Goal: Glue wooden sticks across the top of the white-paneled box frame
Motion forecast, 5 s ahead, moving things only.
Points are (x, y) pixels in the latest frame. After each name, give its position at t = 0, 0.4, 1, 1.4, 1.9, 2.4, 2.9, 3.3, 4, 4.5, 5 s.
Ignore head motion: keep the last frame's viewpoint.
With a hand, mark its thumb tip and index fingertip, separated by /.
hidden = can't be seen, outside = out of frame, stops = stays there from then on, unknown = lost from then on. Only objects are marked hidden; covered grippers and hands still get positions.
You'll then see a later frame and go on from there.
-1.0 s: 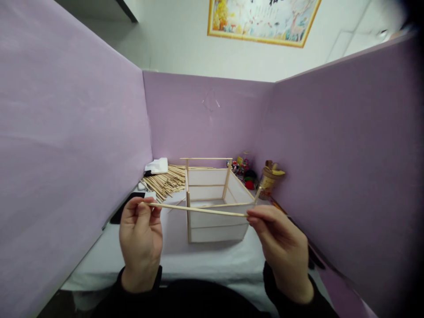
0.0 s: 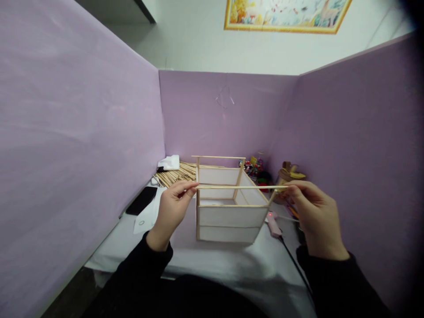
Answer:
right hand: (288, 185)/(285, 188) (284, 186)/(281, 190) (282, 186)/(281, 180) (275, 188)/(272, 188) (273, 192)/(272, 190) (271, 194)/(270, 189) (272, 194)/(270, 189) (279, 189)/(273, 185) (269, 194)/(267, 197) stops

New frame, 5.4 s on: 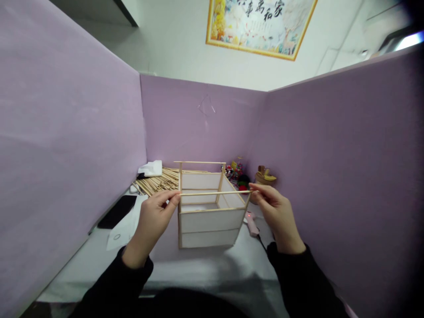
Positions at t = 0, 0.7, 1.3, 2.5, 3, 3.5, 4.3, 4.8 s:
pink hot glue gun: (252, 224) (252, 224) (252, 224) (252, 224) (252, 224) (251, 216) (261, 205) (280, 200)
right hand: (253, 191)/(249, 186) (251, 193)/(246, 191) (252, 193)/(247, 192) (256, 190)/(251, 184) (265, 201)/(266, 209) (247, 222)/(252, 228) (263, 216)/(265, 212) (279, 212)/(283, 201)

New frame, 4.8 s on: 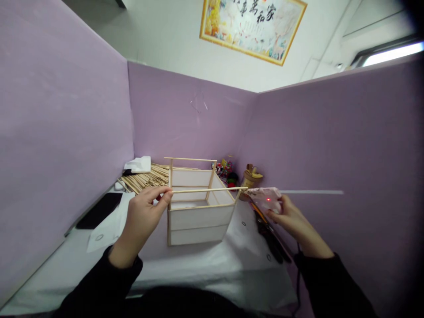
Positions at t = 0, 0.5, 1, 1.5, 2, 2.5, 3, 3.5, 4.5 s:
long wooden stick: (209, 190) (178, 150) (149, 176) (156, 185) (157, 185) (157, 185) (157, 186) (157, 185) (160, 174)
pink hot glue gun: (266, 197) (263, 197) (198, 191) (196, 192) (193, 192) (196, 191) (200, 192) (220, 192) (271, 197)
left hand: (170, 192)/(171, 192) (145, 184)/(146, 185) (149, 205)/(145, 207) (151, 207)/(148, 210) (152, 207)/(148, 210) (152, 207)/(148, 210) (152, 207)/(148, 210) (152, 207)/(148, 210) (150, 210)/(149, 209)
right hand: (264, 208)/(268, 197) (258, 212)/(252, 211) (190, 207)/(199, 211) (190, 207)/(203, 212) (184, 207)/(202, 211) (185, 208)/(202, 212) (190, 208)/(203, 212) (210, 208)/(222, 212) (261, 208)/(267, 215)

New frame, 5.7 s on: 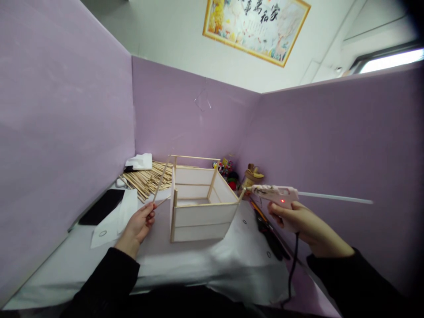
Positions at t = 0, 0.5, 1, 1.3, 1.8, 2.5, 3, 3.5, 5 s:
long wooden stick: (161, 180) (162, 179) (182, 181) (200, 184) (219, 188) stops
pink hot glue gun: (278, 195) (283, 194) (256, 208) (241, 216) stops
right hand: (265, 206)/(274, 215) (281, 194)/(273, 201) unknown

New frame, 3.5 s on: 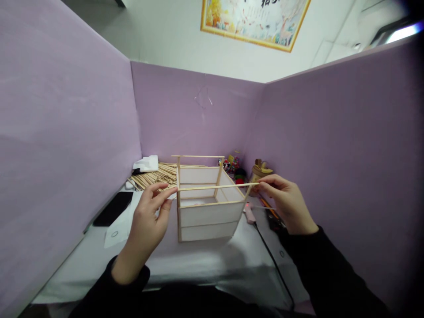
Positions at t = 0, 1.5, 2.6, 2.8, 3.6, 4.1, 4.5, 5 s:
left hand: (168, 198)/(177, 189) (177, 200)/(175, 192) stops
right hand: (258, 183)/(258, 184) (261, 189)/(267, 182) (244, 194)/(258, 184) (244, 194)/(258, 184) (250, 193)/(257, 181) (248, 190)/(259, 178) (249, 190)/(251, 182) (249, 190)/(249, 184)

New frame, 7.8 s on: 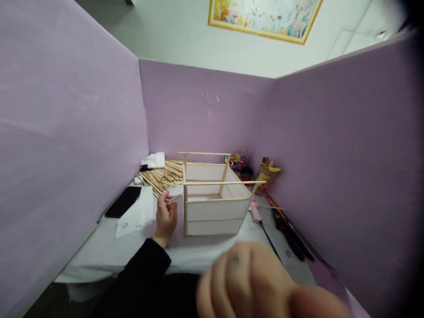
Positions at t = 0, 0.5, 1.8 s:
right hand: (272, 306)/outside (190, 216)/(185, 203) (212, 225)/(197, 199)

